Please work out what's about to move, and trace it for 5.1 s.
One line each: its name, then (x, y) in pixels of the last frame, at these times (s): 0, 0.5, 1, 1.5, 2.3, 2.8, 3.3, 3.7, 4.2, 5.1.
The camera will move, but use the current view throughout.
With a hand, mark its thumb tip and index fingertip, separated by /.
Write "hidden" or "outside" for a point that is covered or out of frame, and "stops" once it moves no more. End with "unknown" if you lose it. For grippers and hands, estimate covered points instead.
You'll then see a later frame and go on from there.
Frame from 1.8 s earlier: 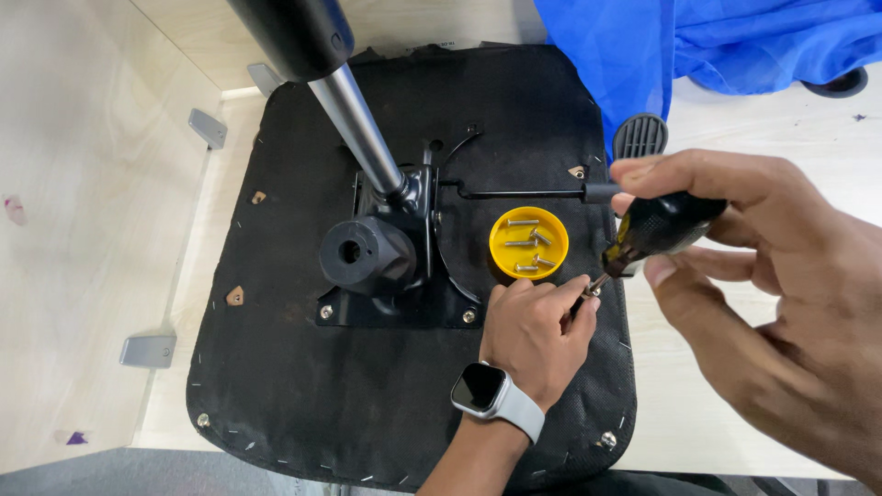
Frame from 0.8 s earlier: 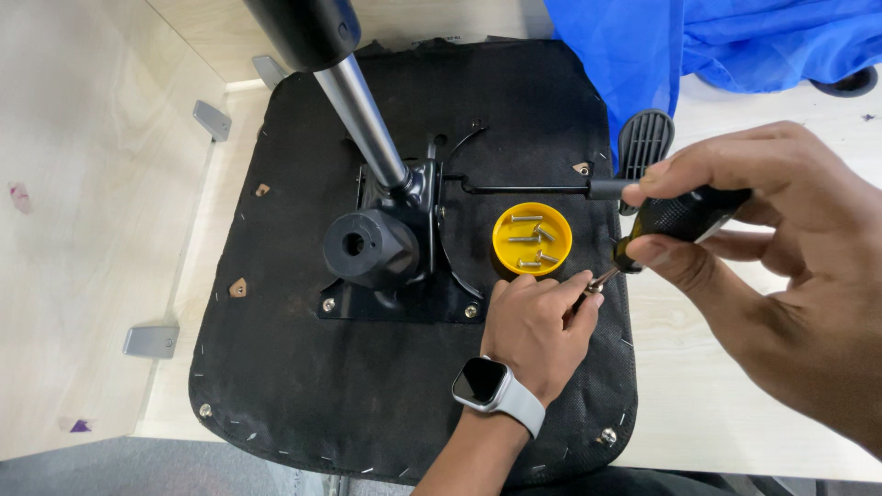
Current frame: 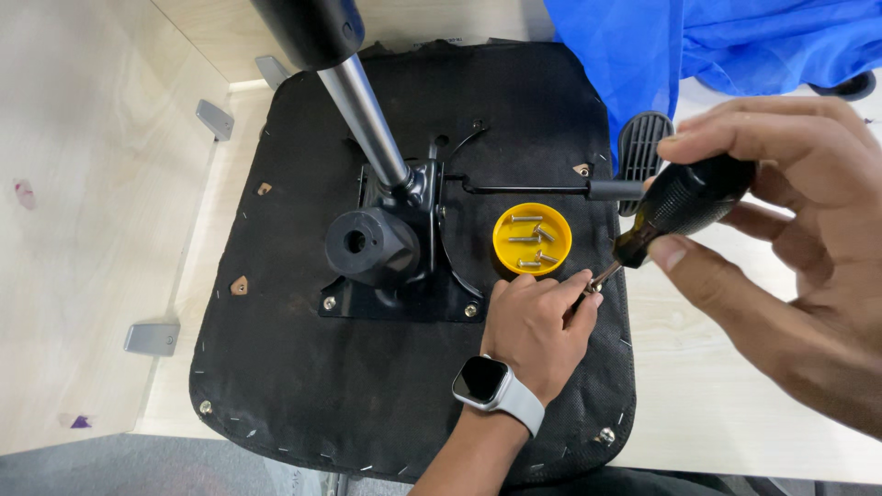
black-handled screwdriver: (670, 214) (650, 216) (671, 224) (656, 208) (674, 220) (660, 226) (649, 215) (653, 222) (642, 210) (655, 224)
right hand: (672, 247)/(686, 156) (667, 237)/(651, 155) (646, 247)/(689, 172) (667, 224)/(677, 155) (670, 232)/(696, 167) (644, 253)/(658, 189) (655, 231)/(664, 145) (621, 257)/(645, 170) (650, 236)/(660, 160) (652, 247)/(673, 178)

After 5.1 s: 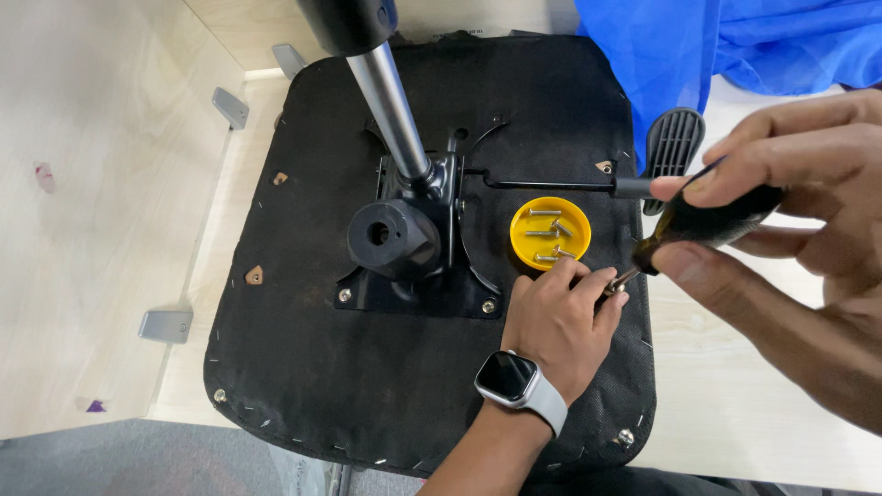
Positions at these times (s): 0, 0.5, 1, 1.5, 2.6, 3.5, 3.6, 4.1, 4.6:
black-handled screwdriver: (693, 222) (695, 222) (675, 222) (696, 233) (684, 219) (680, 220) (698, 220) (695, 214) (688, 221)
left hand: (627, 298)/(611, 273) (624, 298)/(612, 274) (623, 298)/(611, 274) (623, 299)/(610, 275) (635, 307)/(590, 263) (635, 309)/(590, 263) (633, 309)/(590, 262) (626, 299)/(608, 266) (625, 297)/(607, 267)
right hand: (688, 246)/(716, 174) (706, 237)/(706, 166) (681, 246)/(681, 161) (673, 260)/(688, 197) (692, 244)/(692, 164) (703, 229)/(707, 159) (708, 237)/(726, 159) (697, 237)/(719, 148) (674, 249)/(697, 186)

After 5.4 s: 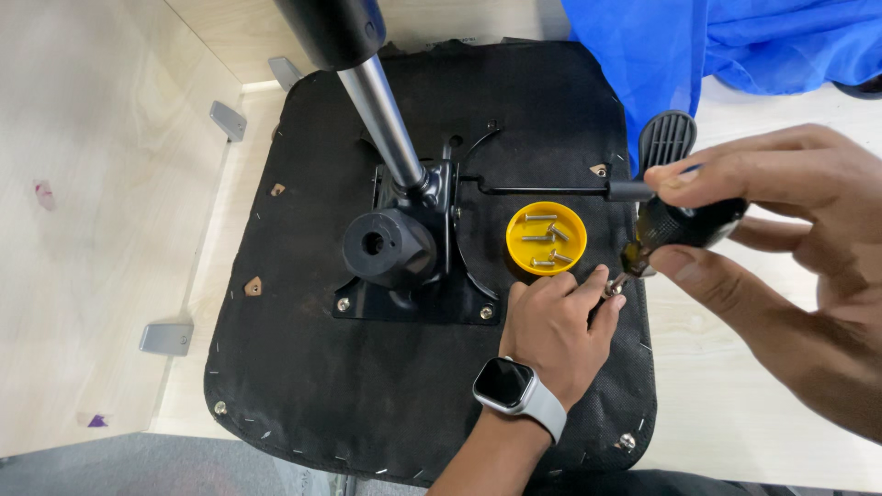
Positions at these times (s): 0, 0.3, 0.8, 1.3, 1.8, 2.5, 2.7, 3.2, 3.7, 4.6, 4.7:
black-handled screwdriver: (668, 227) (660, 227) (678, 227) (694, 226) (680, 215) (681, 216) (687, 220) (688, 227) (683, 225) (696, 224) (691, 225)
left hand: (620, 301)/(601, 270) (618, 297)/(605, 270) (621, 300)/(605, 271) (620, 300)/(602, 270) (621, 300)/(602, 268) (620, 298)/(605, 269) (620, 298)/(605, 269) (627, 301)/(617, 274) (624, 303)/(620, 278) (625, 304)/(607, 285) (625, 305)/(606, 284)
right hand: (673, 261)/(695, 186) (682, 253)/(681, 174) (679, 253)/(706, 175) (679, 259)/(725, 173) (694, 247)/(709, 153) (700, 244)/(716, 171) (731, 225)/(702, 164) (690, 252)/(704, 181) (709, 243)/(711, 172) (676, 259)/(708, 165) (672, 252)/(704, 170)

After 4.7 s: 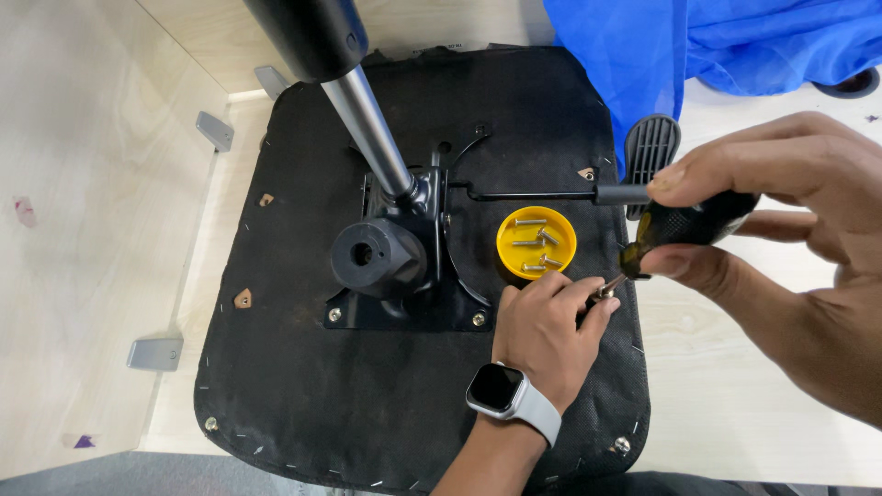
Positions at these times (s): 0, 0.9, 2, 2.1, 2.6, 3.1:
left hand: (616, 306)/(597, 286) (617, 305)/(590, 271) (613, 301)/(591, 269) (612, 301)/(590, 269) (611, 303)/(590, 270) (610, 301)/(597, 279)
right hand: (657, 254)/(685, 174) (675, 248)/(704, 160) (687, 215)/(651, 154) (676, 236)/(684, 157) (697, 230)/(679, 153) (664, 266)/(666, 182)

